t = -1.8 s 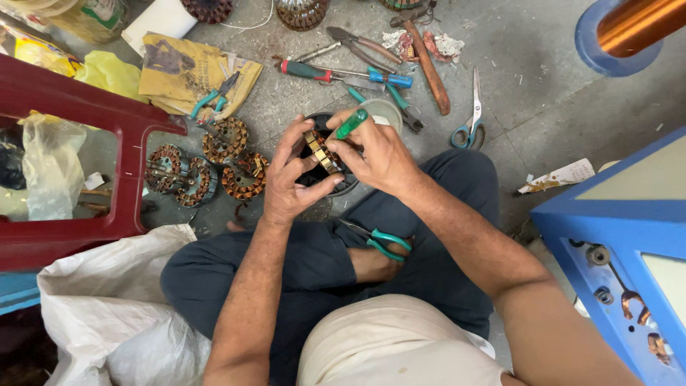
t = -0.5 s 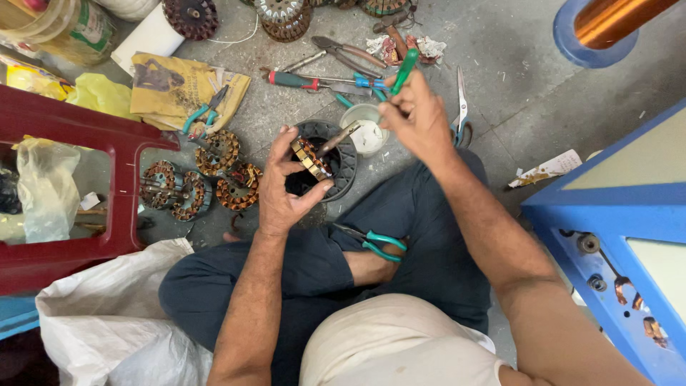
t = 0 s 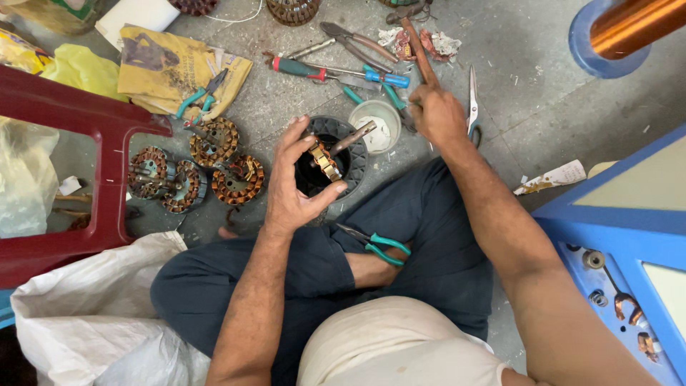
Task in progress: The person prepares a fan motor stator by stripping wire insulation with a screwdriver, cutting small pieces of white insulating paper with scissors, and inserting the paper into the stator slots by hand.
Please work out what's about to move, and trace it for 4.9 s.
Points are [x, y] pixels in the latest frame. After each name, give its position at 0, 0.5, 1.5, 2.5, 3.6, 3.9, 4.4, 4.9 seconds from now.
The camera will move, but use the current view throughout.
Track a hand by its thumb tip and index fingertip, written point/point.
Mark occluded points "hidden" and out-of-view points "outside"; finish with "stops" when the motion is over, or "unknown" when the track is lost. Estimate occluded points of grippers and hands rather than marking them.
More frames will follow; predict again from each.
small green-handled screwdriver: [423, 110] [430, 127] stops
scissors with teal handles: [473, 114] [473, 114] [473, 114] [476, 113] [404, 223] [404, 218] [406, 226] [403, 226]
small white insulating paper piece: hidden hidden [390, 180] [369, 199] [378, 176] stops
left hand: [345, 184]/[312, 138] [346, 190]/[311, 134] [378, 211]/[367, 187] [366, 207]/[362, 192] [378, 179]/[374, 170] [376, 180]/[372, 169] stops
right hand: [413, 114]/[413, 102] [371, 129]/[367, 128] [400, 179]/[396, 165] [467, 128]/[484, 107] [399, 266]/[395, 201] [399, 260]/[395, 197] [404, 268]/[396, 201] [401, 269]/[395, 202]

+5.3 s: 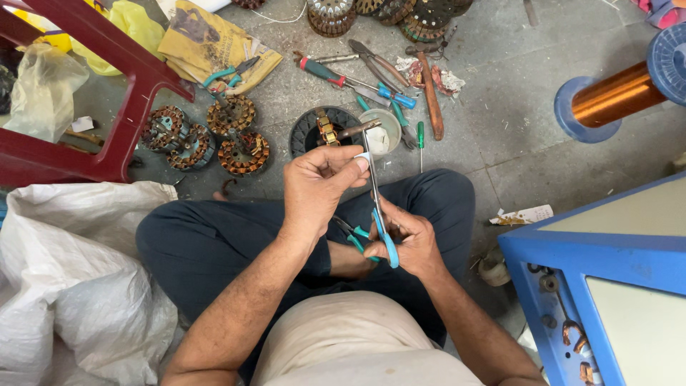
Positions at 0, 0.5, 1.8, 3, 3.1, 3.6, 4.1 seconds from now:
scissors with teal handles: [377, 208] [455, 154] [463, 156] stops
small white insulating paper piece: [363, 158] [359, 162] [367, 201] [362, 203] [362, 203] [358, 203] [357, 200]
left hand: [363, 162]/[362, 151] [357, 166]/[358, 149] [361, 207]/[362, 199] [361, 217]/[358, 206] [358, 211]/[359, 200] [354, 211]/[354, 203] [348, 206]/[353, 196]
right hand: [367, 256]/[376, 196] [433, 164]/[466, 128] [373, 205]/[375, 197] [369, 208]/[361, 193] [366, 207]/[366, 189] [367, 212]/[366, 201] [362, 204]/[363, 197]

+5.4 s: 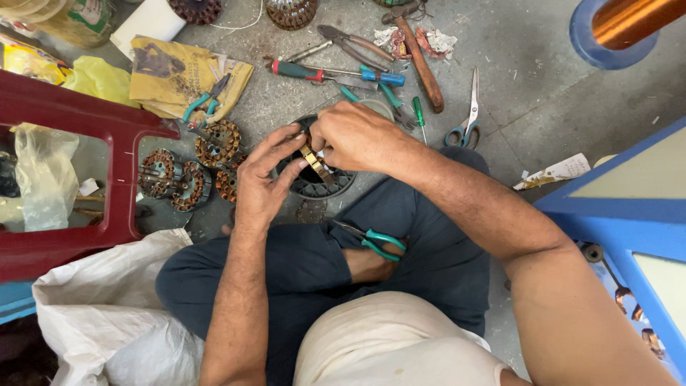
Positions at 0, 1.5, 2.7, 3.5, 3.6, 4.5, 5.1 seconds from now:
copper-wound fan stator with shaft: [314, 161] [316, 160] [312, 157] [318, 158] [318, 157] [327, 155] [330, 161]
small green-handled screwdriver: [421, 122] [421, 122] [421, 122] [421, 122] [421, 123] [422, 127] [443, 123]
left hand: [308, 165]/[304, 136] [316, 172]/[305, 136] [310, 167]/[305, 157] [315, 166]/[307, 160] [314, 165]/[308, 158] [335, 188]/[306, 121] [352, 197]/[315, 123]
right hand: [327, 155]/[322, 149] [326, 160]/[321, 151] [327, 156]/[323, 151] [326, 160]/[332, 148] [326, 160]/[327, 142] [427, 135]/[428, 126] [446, 136]/[457, 128]

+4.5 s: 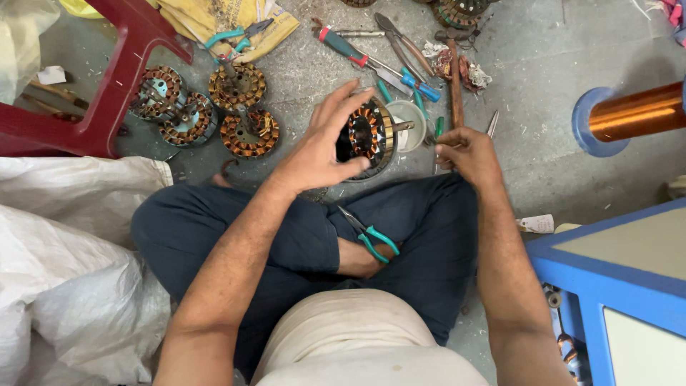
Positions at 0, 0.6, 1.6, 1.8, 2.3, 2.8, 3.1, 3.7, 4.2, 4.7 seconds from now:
copper-wound fan stator with shaft: [373, 132] [374, 138] [368, 133] [369, 134] [365, 129] [356, 130] stops
small green-handled screwdriver: [437, 139] [444, 142] [431, 157] [414, 149] [396, 140] [369, 133] [412, 147] [414, 153] [407, 170] [412, 148]
left hand: [365, 167]/[370, 91] [378, 180]/[380, 96] [376, 173]/[373, 95] [378, 176]/[374, 97] [372, 154]/[375, 98] [363, 151]/[373, 105] [359, 149]/[364, 107] [355, 149]/[358, 107] [351, 144]/[356, 104] [350, 146]/[355, 108]
right hand: [438, 148]/[441, 140] [442, 155]/[453, 151] [405, 157]/[429, 143] [393, 151]/[413, 135] [380, 141]/[402, 130] [368, 141]/[375, 124] [393, 147]/[413, 135] [393, 148]/[414, 143] [381, 155]/[405, 155] [385, 142]/[407, 138]

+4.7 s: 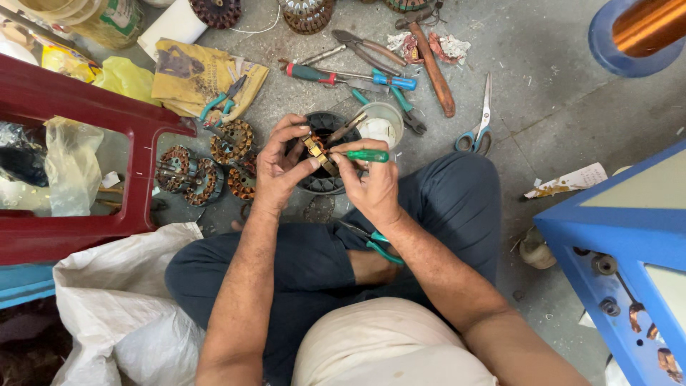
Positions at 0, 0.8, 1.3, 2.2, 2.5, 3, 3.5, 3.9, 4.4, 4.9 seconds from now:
small green-handled screwdriver: [353, 154] [366, 151] [351, 132] [342, 134] [334, 139] [335, 122] [338, 113] [338, 130] [423, 104] [435, 127]
left hand: [316, 166]/[306, 133] [316, 166]/[304, 134] [318, 166]/[306, 134] [339, 174]/[316, 158] [339, 172]/[315, 159] [334, 171]/[311, 160] [336, 172]/[311, 161] [335, 170]/[312, 160] [337, 167]/[306, 144] [285, 171]/[263, 156]
right hand: [336, 155]/[353, 145] [341, 155]/[358, 144] [336, 148]/[348, 131] [331, 144]/[335, 130] [329, 147]/[330, 135] [326, 137]/[329, 114] [327, 134]/[330, 107] [327, 142]/[335, 122] [427, 122]/[428, 103] [384, 135]/[382, 128]

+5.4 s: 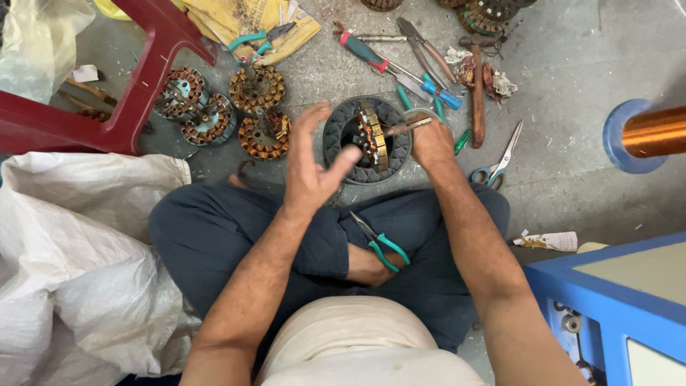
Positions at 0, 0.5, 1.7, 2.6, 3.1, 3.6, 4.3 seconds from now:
scissors with teal handles: [502, 164] [502, 164] [502, 164] [501, 159] [508, 162] [535, 148] [431, 235]
small white insulating paper piece: hidden hidden [399, 204] [383, 192] [387, 195] [395, 202] [430, 186]
left hand: [357, 152]/[325, 110] [378, 179]/[364, 94] [400, 211]/[401, 195] [381, 199]/[381, 184] [387, 201]/[385, 183] [395, 207]/[394, 193] [427, 190]/[427, 178]
right hand: [405, 136]/[406, 126] [408, 133]/[410, 121] [408, 209]/[407, 203] [488, 168]/[502, 165] [492, 174]/[511, 162] [528, 155]/[549, 144] [415, 286]/[433, 220]

